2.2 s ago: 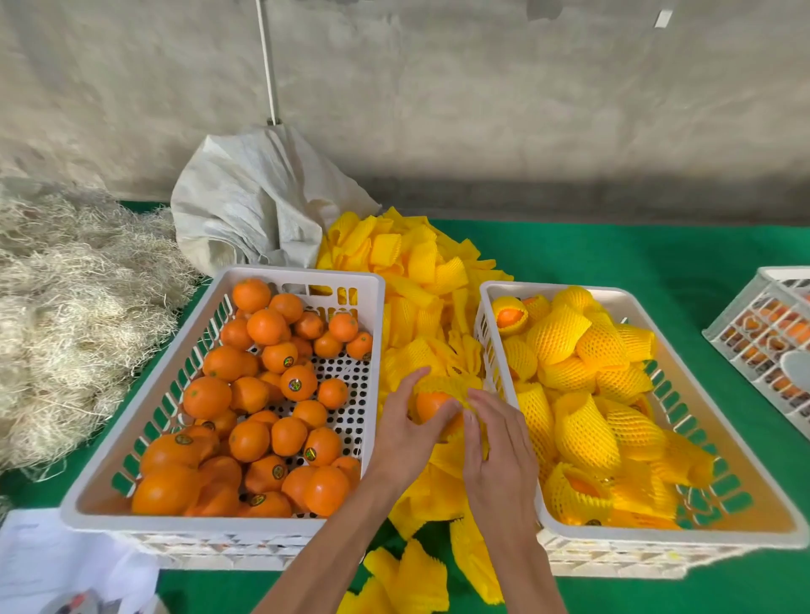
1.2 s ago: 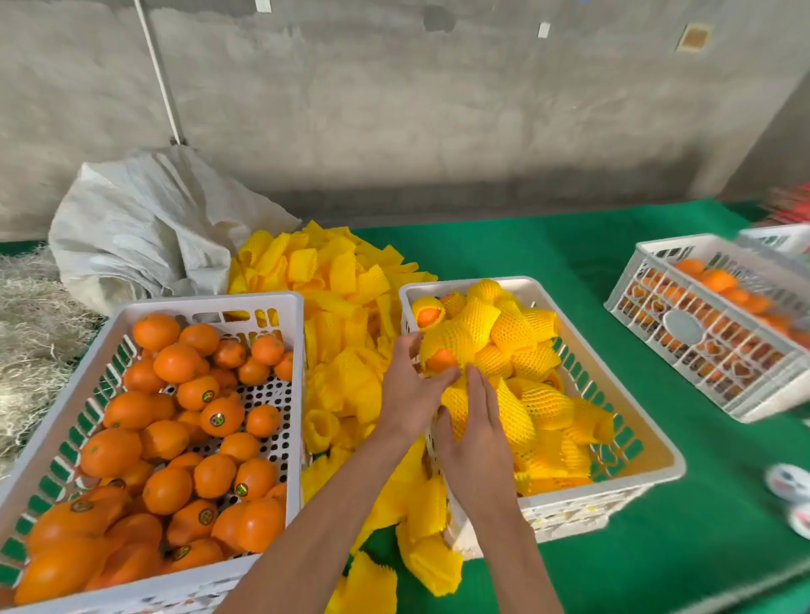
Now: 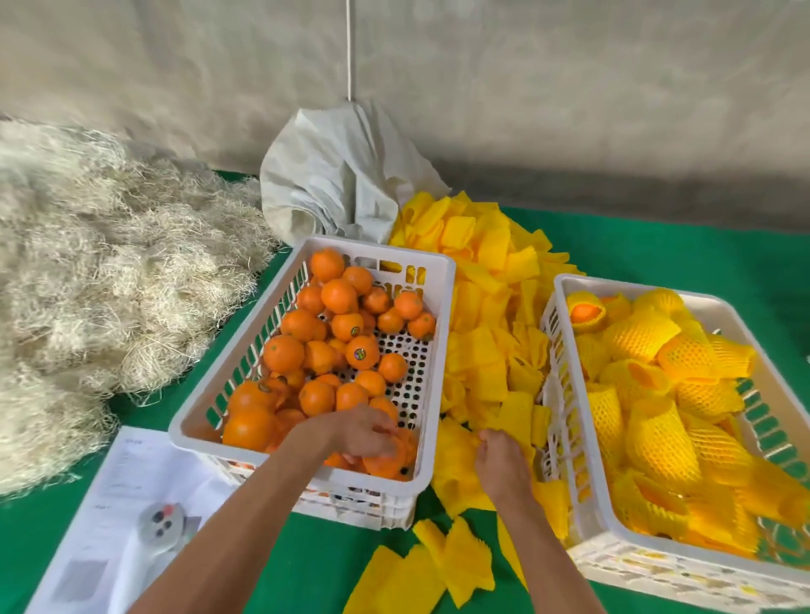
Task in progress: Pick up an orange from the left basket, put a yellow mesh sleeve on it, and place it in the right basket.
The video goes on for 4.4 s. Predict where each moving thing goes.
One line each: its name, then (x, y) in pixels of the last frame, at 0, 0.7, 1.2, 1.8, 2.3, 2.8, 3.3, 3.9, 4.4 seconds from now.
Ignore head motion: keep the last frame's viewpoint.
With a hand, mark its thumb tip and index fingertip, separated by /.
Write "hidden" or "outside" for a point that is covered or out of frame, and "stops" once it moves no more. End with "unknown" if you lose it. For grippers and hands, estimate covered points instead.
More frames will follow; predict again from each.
orange: (386, 453) (424, 358) (428, 357) (428, 363) (407, 360) (445, 395) (460, 464) (483, 563) (483, 563)
yellow mesh sleeve: (468, 449) (462, 353) (462, 365) (453, 366) (442, 384) (456, 391) (487, 399) (442, 381) (479, 378)
left hand: (394, 453)/(396, 426) (435, 365)/(428, 331) (451, 371)/(427, 329) (433, 379)/(428, 342) (423, 375)/(395, 333) (436, 389)/(455, 387) (414, 371)/(450, 383) (439, 357)/(449, 366) (461, 362)/(485, 372)
right hand: (486, 443)/(481, 438) (468, 361)/(469, 345) (456, 392)/(469, 381) (448, 393)/(468, 354) (466, 398)/(459, 368) (478, 367)/(468, 363) (507, 371)/(496, 371) (478, 368)/(457, 360) (514, 377)/(495, 365)

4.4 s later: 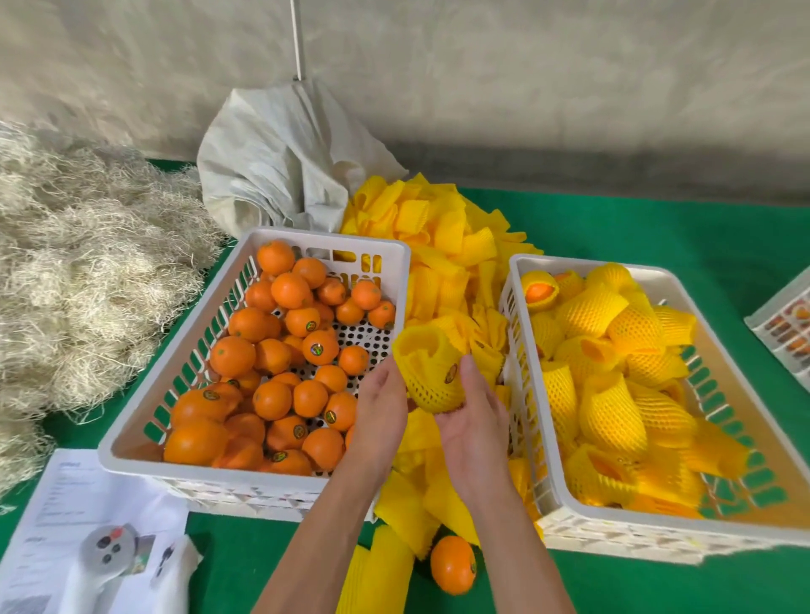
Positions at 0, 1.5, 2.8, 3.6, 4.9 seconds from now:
orange: (453, 565) (443, 485) (434, 353) (451, 381) (564, 377)
yellow mesh sleeve: (430, 367) (476, 436) (481, 387) (461, 383) (566, 377)
left hand: (411, 352)/(436, 360) (445, 474)/(443, 457) (433, 352)/(435, 338) (432, 355)/(459, 358) (545, 345)/(564, 346)
right hand: (464, 364)/(447, 352) (492, 460)/(485, 441) (467, 384)/(478, 358) (430, 387)/(453, 351) (553, 382)/(637, 348)

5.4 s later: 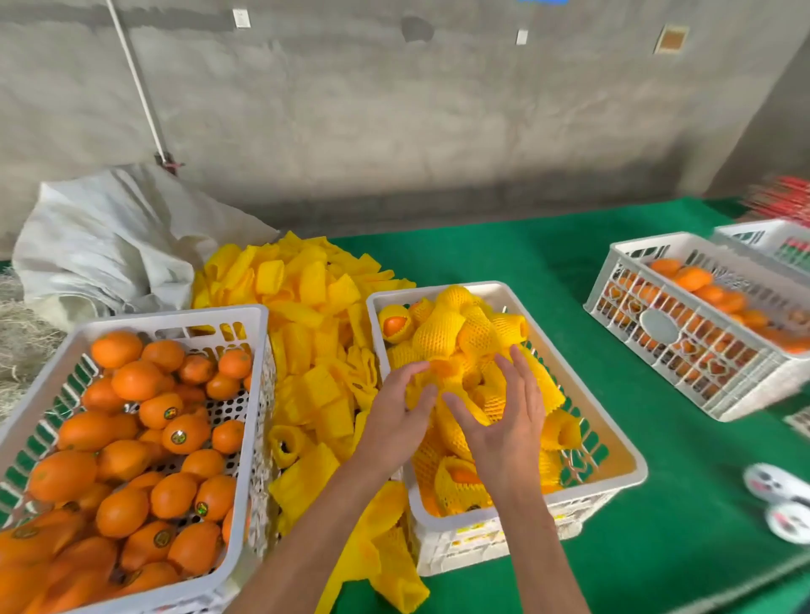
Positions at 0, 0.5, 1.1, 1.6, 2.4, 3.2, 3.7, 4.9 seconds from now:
orange: (123, 511) (123, 511) (123, 499) (124, 489) (272, 418) (293, 421) (302, 428) (315, 434)
yellow mesh sleeve: hidden hidden hidden (323, 446) (314, 407) (319, 413) (317, 421) (325, 428)
left hand: (434, 382)/(432, 360) (253, 427)/(246, 409) (157, 516)/(145, 472) (147, 491)/(139, 456) (300, 415)/(285, 393) (283, 424)/(289, 385) (277, 433)/(295, 410) (293, 414)/(316, 409)
right hand: (448, 396)/(496, 358) (330, 459)/(336, 420) (298, 495)/(333, 448) (306, 441)/(325, 430) (305, 425)/(302, 408) (342, 414)/(337, 402) (338, 408)/(339, 401) (331, 391)/(331, 416)

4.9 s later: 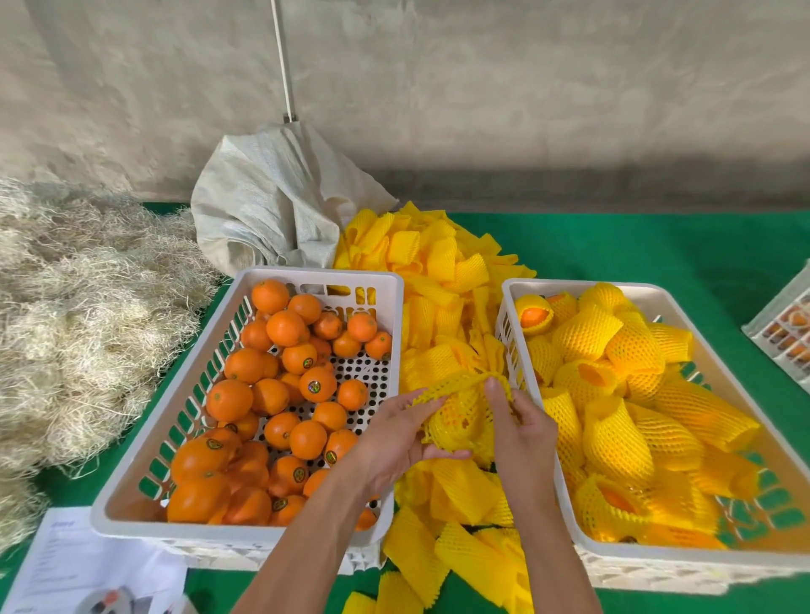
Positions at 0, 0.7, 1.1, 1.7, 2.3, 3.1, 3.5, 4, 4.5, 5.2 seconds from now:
orange: (456, 418) (434, 381) (443, 379) (456, 404) (650, 380) stops
yellow mesh sleeve: (461, 413) (434, 383) (443, 383) (458, 405) (650, 383) stops
orange: hidden hidden hidden hidden hidden hidden (216, 477) (221, 464) (397, 425) (394, 386)
yellow mesh sleeve: hidden hidden hidden hidden hidden hidden (449, 451) (441, 375) (421, 380) (429, 398)
left hand: (448, 397)/(464, 395) (405, 370)/(440, 374) (415, 368)/(447, 372) (430, 371)/(458, 378) (633, 388)/(617, 362) (322, 420)/(314, 416) (258, 469)/(261, 434) (245, 463)/(262, 433) (397, 347)/(421, 368) (404, 402)/(392, 366)
right hand: (491, 382)/(481, 406) (463, 399)/(465, 384) (470, 409)/(472, 378) (486, 407)/(483, 407) (643, 422)/(722, 403) (435, 467)/(450, 430) (449, 461)/(449, 436) (418, 400)/(430, 395) (411, 395)/(418, 382) (453, 411)/(450, 390)

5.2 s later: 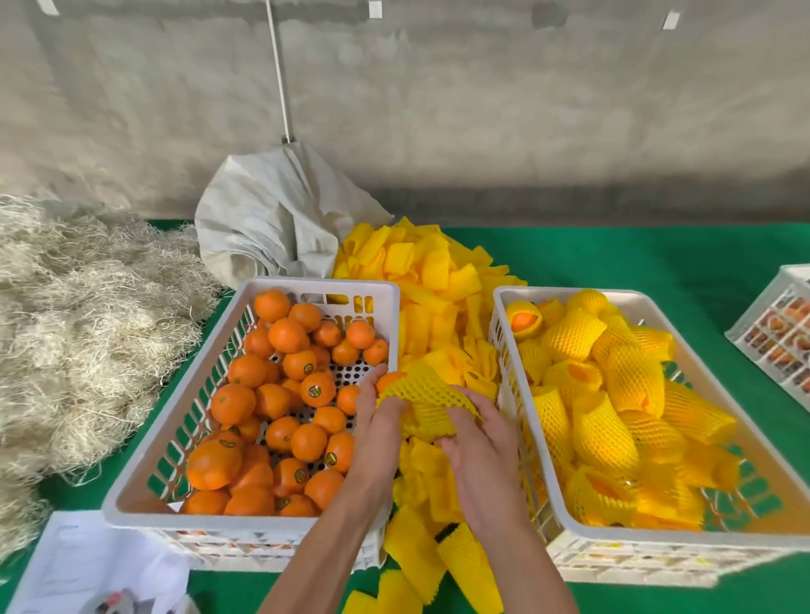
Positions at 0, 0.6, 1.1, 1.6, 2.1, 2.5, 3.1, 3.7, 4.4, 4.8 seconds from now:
orange: (394, 386) (436, 429) (423, 393) (502, 395) (690, 450) (718, 503) stops
yellow mesh sleeve: (427, 398) (429, 431) (424, 399) (504, 396) (688, 450) (721, 503) stops
orange: hidden hidden (295, 476) (295, 476) (295, 476) (295, 476) (293, 484) (303, 484) (369, 395) (397, 395)
yellow mesh sleeve: hidden hidden hidden hidden hidden hidden hidden (476, 423) (433, 394) (441, 382)
left hand: (403, 397)/(392, 365) (400, 417)/(424, 408) (390, 376)/(420, 378) (489, 373)/(498, 385) (641, 398)/(624, 365) (462, 375)/(463, 358) (325, 501)/(326, 466) (307, 500)/(307, 485) (387, 376)/(378, 380) (416, 371)/(403, 380)
right hand: (449, 404)/(446, 384) (461, 394)/(456, 390) (446, 429)/(442, 388) (516, 402)/(553, 373) (695, 432)/(726, 412) (527, 416)/(535, 389) (451, 490)/(458, 475) (467, 441)/(461, 434) (466, 380)/(459, 364) (438, 395)/(443, 372)

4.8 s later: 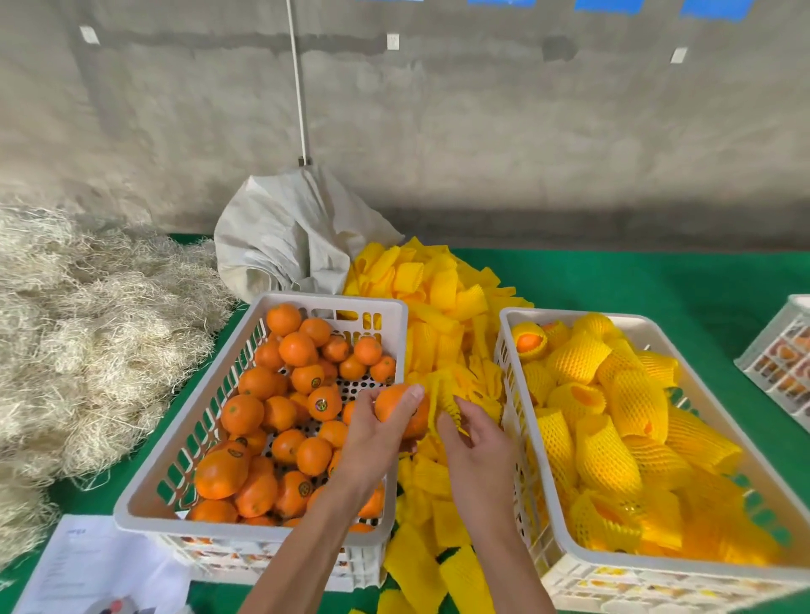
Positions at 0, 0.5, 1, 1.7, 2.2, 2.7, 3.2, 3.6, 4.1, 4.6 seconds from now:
orange: (401, 410) (409, 401) (385, 394) (427, 428) (440, 402) (612, 436) (701, 495) (701, 495) (701, 495) hidden
yellow mesh sleeve: (444, 399) (443, 387) (417, 409) (423, 432) (442, 403) (610, 437) (701, 492) (701, 492) (701, 492) hidden
left hand: (420, 387)/(407, 395) (452, 399)/(415, 375) (394, 392)/(381, 370) (396, 409)/(429, 404) (410, 384)/(439, 408) (607, 390)/(591, 433) (583, 403)/(584, 403) (381, 417)/(378, 416) (273, 466)/(278, 443) (230, 467)/(230, 449)
right hand: (441, 411)/(446, 389) (441, 405)/(442, 383) (437, 400)/(430, 386) (457, 405)/(451, 401) (494, 395)/(490, 382) (625, 440)/(674, 428) (609, 447)/(612, 430) (444, 478)/(449, 448) (431, 532)/(443, 497) (441, 497)/(435, 511)

